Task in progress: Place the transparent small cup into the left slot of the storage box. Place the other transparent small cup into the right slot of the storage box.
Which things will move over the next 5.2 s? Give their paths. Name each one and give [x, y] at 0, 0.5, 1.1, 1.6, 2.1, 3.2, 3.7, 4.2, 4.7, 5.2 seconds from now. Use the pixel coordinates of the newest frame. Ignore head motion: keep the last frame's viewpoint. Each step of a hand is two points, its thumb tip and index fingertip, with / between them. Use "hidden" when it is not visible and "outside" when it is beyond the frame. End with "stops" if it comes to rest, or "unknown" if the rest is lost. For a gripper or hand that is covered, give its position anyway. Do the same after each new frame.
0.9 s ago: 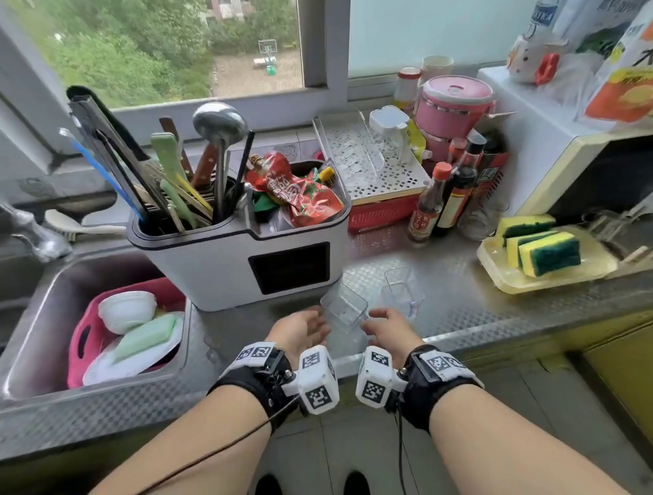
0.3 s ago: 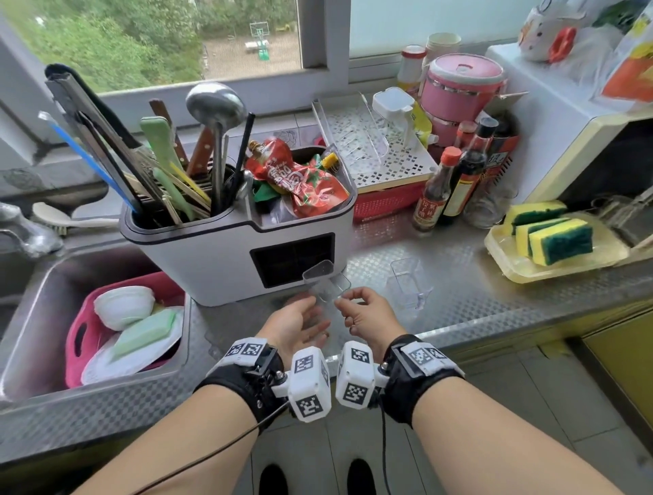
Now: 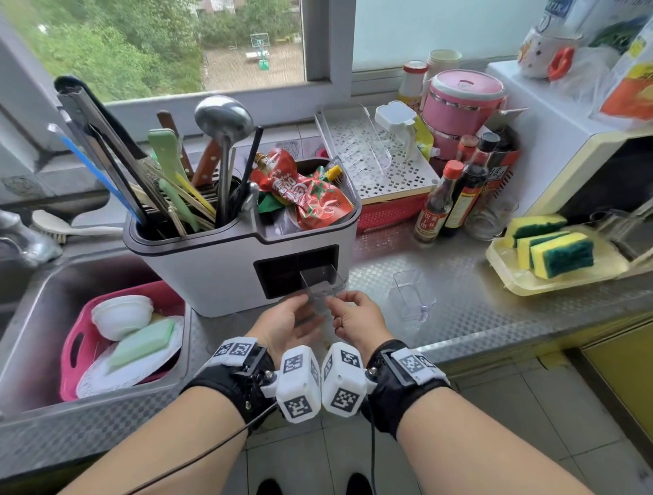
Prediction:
small transparent cup: [413, 294] [413, 294] [413, 294] [412, 291] [353, 290] [315, 260] stops
small transparent cup: hidden hidden hidden hidden hidden hidden hidden [240, 344] [266, 318] [285, 304]
left hand: [309, 297]/[318, 299] [306, 290]/[310, 287] [299, 278]/[302, 281] [282, 272]/[285, 270] [236, 233]/[274, 258] [218, 238]/[248, 265] [212, 323]/[214, 327] [223, 331]/[229, 335] [259, 313]/[259, 328] [280, 306]/[283, 323]
right hand: [327, 298]/[335, 300] [320, 294]/[327, 291] [350, 297]/[346, 297] [418, 313]/[424, 309] [361, 305]/[364, 304] [312, 264]/[322, 257] [272, 351]/[264, 349] [259, 352]/[255, 345] [297, 337]/[290, 330] [282, 327]/[293, 326]

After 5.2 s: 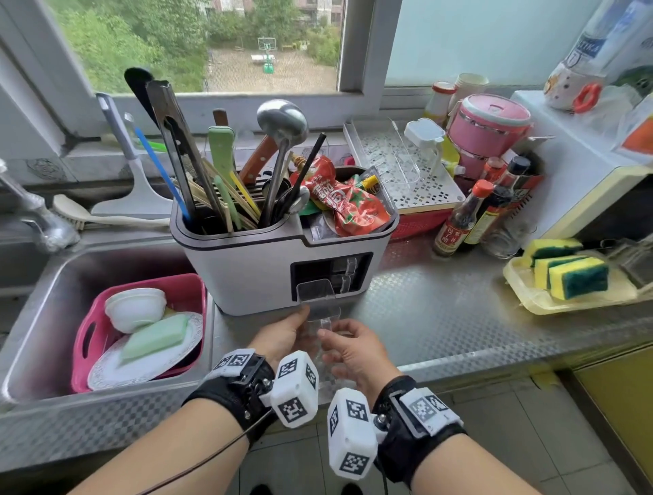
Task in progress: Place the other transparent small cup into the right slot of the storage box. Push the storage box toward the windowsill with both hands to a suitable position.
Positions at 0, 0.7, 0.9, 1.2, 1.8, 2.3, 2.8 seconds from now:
small transparent cup: [319, 307] [317, 294] [315, 292] [310, 286] stops
white storage box with utensils: [284, 260] [284, 260] [284, 260] [284, 260] [289, 258] [290, 249] [283, 223]
left hand: [312, 309]/[315, 326] [305, 299]/[312, 314] [282, 286]/[290, 300] [256, 285]/[266, 299] [198, 226]/[193, 255] [211, 220]/[199, 248] [211, 191]/[205, 220]
right hand: [317, 330]/[326, 330] [319, 304]/[318, 304] [318, 301]/[317, 300] [313, 293]/[318, 287] [390, 221]/[394, 232] [378, 220]/[385, 228] [362, 196]/[373, 205]

